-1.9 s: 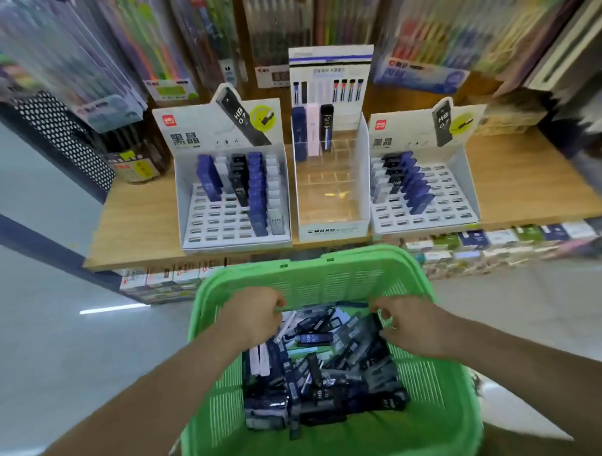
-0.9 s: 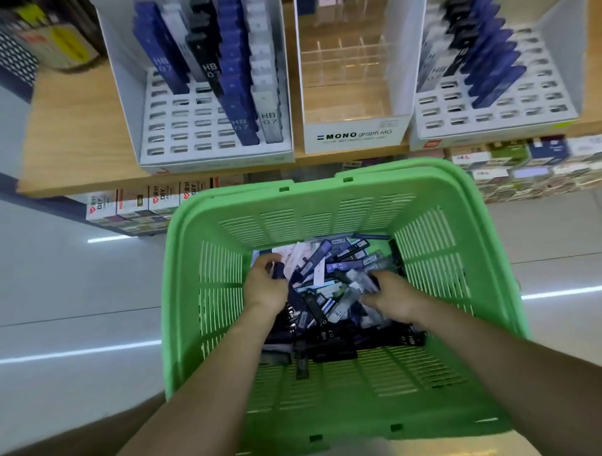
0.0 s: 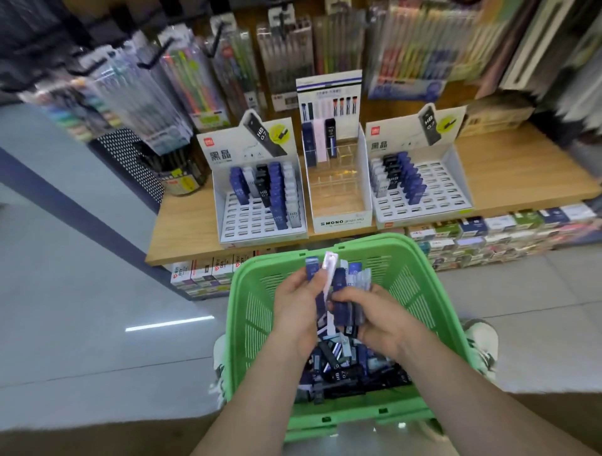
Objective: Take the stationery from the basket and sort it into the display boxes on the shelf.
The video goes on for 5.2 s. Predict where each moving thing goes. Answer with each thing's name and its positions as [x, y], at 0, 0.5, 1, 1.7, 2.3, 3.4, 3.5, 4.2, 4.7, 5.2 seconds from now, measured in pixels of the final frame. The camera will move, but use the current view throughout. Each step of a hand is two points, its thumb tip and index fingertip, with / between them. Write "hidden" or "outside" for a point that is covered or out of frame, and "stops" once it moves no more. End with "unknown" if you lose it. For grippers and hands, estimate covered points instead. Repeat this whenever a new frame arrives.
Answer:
navy lead refill case: [314, 280] [316, 259] [312, 203] [311, 158] [311, 127] stops
pale pink lead refill case: [328, 274] [332, 265] [332, 244] [337, 195] [344, 184] [355, 161] [354, 159] [323, 130] [324, 137] [328, 128]
navy lead refill case: [340, 293] [344, 284] [347, 254] [347, 198] [355, 187] [362, 172] [360, 173] [361, 175] [358, 176] [354, 169]
blue HB lead case: [355, 273] [361, 254] [351, 210] [374, 174] [377, 175] [395, 164] [395, 165] [395, 167] [388, 167] [368, 152]
black HB lead case: hidden [344, 312] [327, 280] [338, 225] [339, 210] [348, 197] stops
left hand: [327, 275]/[329, 270] [322, 264]/[335, 258] [322, 192]/[323, 185] [295, 142]/[297, 137] [295, 118]/[301, 109] [346, 179]/[344, 168] [338, 170]/[342, 163] [319, 117]/[319, 109] [322, 119]/[320, 117] [343, 130]/[350, 129]
right hand: [328, 299]/[329, 289] [320, 265]/[321, 263] [315, 226]/[309, 220] [325, 177]/[327, 175] [341, 169]/[335, 171] [351, 156]/[355, 158] [352, 155]/[357, 158] [356, 158]/[352, 162] [351, 158]/[350, 162] [347, 151]/[338, 155]

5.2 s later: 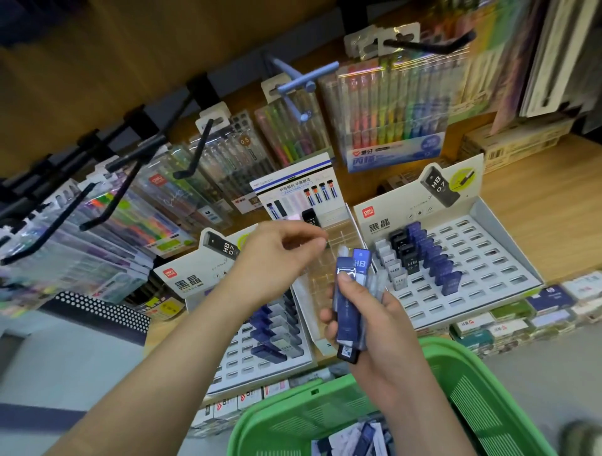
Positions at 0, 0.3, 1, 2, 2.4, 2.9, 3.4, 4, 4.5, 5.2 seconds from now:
navy lead refill case: [347, 303] [345, 305] [274, 230] [295, 259] stops
translucent HB lead case: hidden hidden [362, 273] [344, 275] [329, 280] [242, 296] [237, 299] [229, 304] stops
translucent HB lead case: hidden hidden hidden [367, 305] [372, 311] [336, 337] [312, 285] [391, 290] [401, 285] [405, 285]
translucent HB lead case: hidden hidden hidden hidden hidden hidden [371, 322] [486, 330] [475, 325] [454, 305]
blue HB lead case: [361, 268] [353, 276] [378, 276] [372, 275] [382, 273] [336, 290] [346, 283] [455, 296] [454, 291] [452, 279]
black HB lead case: [348, 353] [353, 367] [372, 358] [364, 358] [368, 356] [345, 374] [407, 348] [529, 355] [527, 359] [527, 348]
left hand: [323, 239]/[330, 236] [349, 279]/[355, 260] [265, 221]/[264, 209] [294, 230]/[304, 226] [311, 266]/[318, 250] [232, 278]/[237, 277] [295, 271]/[301, 266] [378, 282]/[384, 273] [398, 283]/[402, 264] [428, 289]/[438, 289]
right hand: [331, 279]/[323, 276] [332, 283]/[318, 289] [349, 291]/[340, 280] [334, 297]/[345, 287] [350, 279]/[348, 282] [314, 299]/[309, 291] [328, 283]/[341, 294] [451, 316]/[463, 314] [457, 314]/[463, 319] [435, 297]/[435, 297]

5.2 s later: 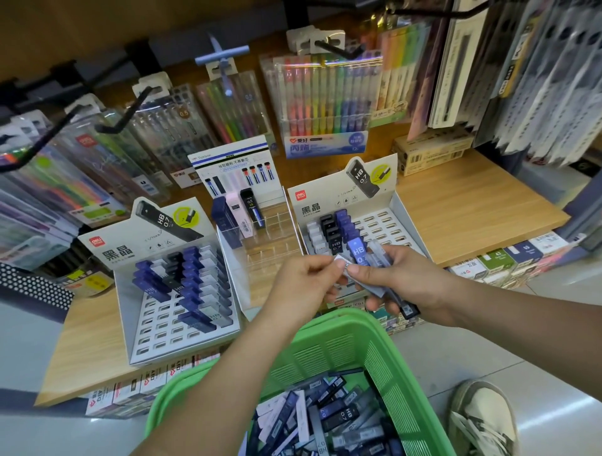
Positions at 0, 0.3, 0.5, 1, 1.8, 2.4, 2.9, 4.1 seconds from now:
translucent HB lead case: [359, 275] [331, 282] [310, 284] [326, 269] [330, 274] stops
blue HB lead case: [359, 254] [371, 260] [364, 270] [366, 268] [364, 271] [326, 279] [307, 247] [372, 268]
translucent HB lead case: hidden hidden [380, 266] [385, 263] [387, 256] [368, 259] [358, 296] [406, 266]
black HB lead case: [406, 307] [417, 307] hidden hidden hidden [404, 312] [392, 320] [453, 300]
left hand: [340, 262]/[349, 262] [312, 276]/[312, 270] [300, 277]/[298, 271] [323, 267]/[324, 258] [323, 270]/[332, 258] [308, 282]/[305, 267] [292, 245]/[291, 234] [366, 254]/[374, 244]
right hand: [343, 267]/[347, 270] [363, 266]/[365, 271] [365, 284]/[367, 282] [366, 282]/[372, 280] [358, 278]/[366, 268] [339, 282]/[339, 279] [343, 304]/[336, 303] [396, 259]/[381, 270]

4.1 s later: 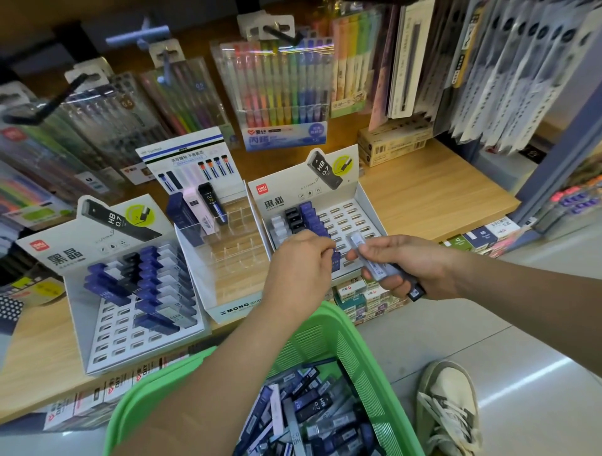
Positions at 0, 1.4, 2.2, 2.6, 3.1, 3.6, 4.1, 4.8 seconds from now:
translucent HB lead case: [368, 257] [295, 275] stops
translucent HB lead case: [386, 268] [355, 297] [332, 281] [300, 284] [299, 202] hidden hidden [321, 207]
black HB lead case: [411, 287] [389, 298] [378, 292] [351, 293] [365, 282] [380, 240] [371, 241] [330, 247]
left hand: [328, 246]/[336, 236] [284, 275]/[289, 267] [300, 278]/[318, 248] [277, 283]/[276, 267] [289, 195]/[289, 184] [316, 194]/[316, 197] [319, 208]/[326, 196] [310, 239]/[309, 232]
right hand: [357, 250]/[344, 261] [342, 289]/[336, 287] [327, 281]/[331, 289] [339, 299]/[310, 281] [350, 279]/[345, 285] [366, 232]/[361, 238] [366, 247]/[352, 235] [334, 232]/[328, 249]

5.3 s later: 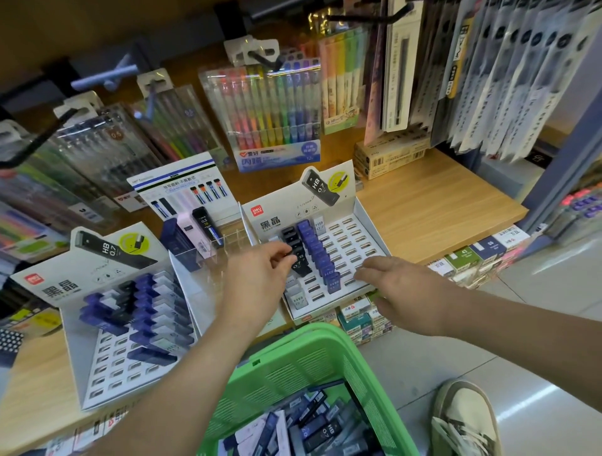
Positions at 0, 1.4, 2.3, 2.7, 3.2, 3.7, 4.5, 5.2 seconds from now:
blue HB lead case: hidden hidden hidden [234, 451] [199, 428] [186, 428] [168, 413] [64, 331]
pale pink lead refill case: hidden hidden hidden hidden outside outside [191, 431] [183, 367]
pale pink lead refill case: hidden [283, 437] [283, 437] [264, 445] outside outside outside [206, 391]
bunch of black lead cases: hidden hidden hidden [289, 429] [234, 449] outside [210, 415] [199, 351]
left hand: [294, 252]/[292, 244] outside/[249, 444] [250, 446]/[247, 446] [259, 455]/[259, 455] [206, 423]/[220, 431] [208, 440]/outside [163, 396]/[182, 372] [25, 321]/[36, 326]
right hand: [371, 291]/[348, 267] [322, 423]/[314, 402] [327, 451]/[316, 420] [275, 431]/[277, 447] outside outside outside/[168, 451] [159, 379]/[167, 371]

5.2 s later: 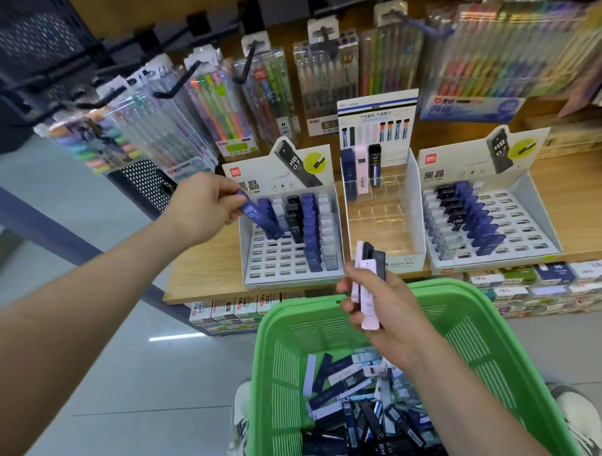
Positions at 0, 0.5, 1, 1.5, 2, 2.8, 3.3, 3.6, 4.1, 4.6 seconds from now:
blue HB lead case: [259, 216] [264, 234] [266, 232] [267, 232] [269, 232] [269, 232] hidden hidden hidden hidden
pale pink lead refill case: [357, 269] [344, 269] [340, 268] [335, 274] [356, 252] [369, 163] [369, 164] [370, 161] [372, 168] [377, 141]
pale pink lead refill case: [369, 294] [358, 294] [357, 297] [361, 292] [389, 267] [404, 224] [459, 218] [449, 218] [448, 211] [429, 207]
bunch of black lead cases: [374, 260] [362, 259] [356, 260] [361, 258] [404, 238] [422, 187] [438, 193] [431, 202] [443, 192] [449, 176]
left hand: [242, 198]/[245, 205] [257, 221]/[260, 223] [259, 215]/[262, 215] [331, 246]/[327, 241] [352, 273]/[369, 232] [358, 153]/[357, 135] [367, 150]/[371, 139] [367, 142]/[372, 132] [372, 156]/[377, 151] [410, 173]/[413, 166]
right hand: [340, 271]/[339, 269] [332, 272]/[328, 263] [331, 273]/[327, 264] [334, 262]/[327, 260] [365, 239]/[369, 235] [399, 181]/[384, 196] [428, 171]/[427, 206] [435, 173]/[421, 214] [434, 185]/[429, 206] [418, 186]/[423, 191]

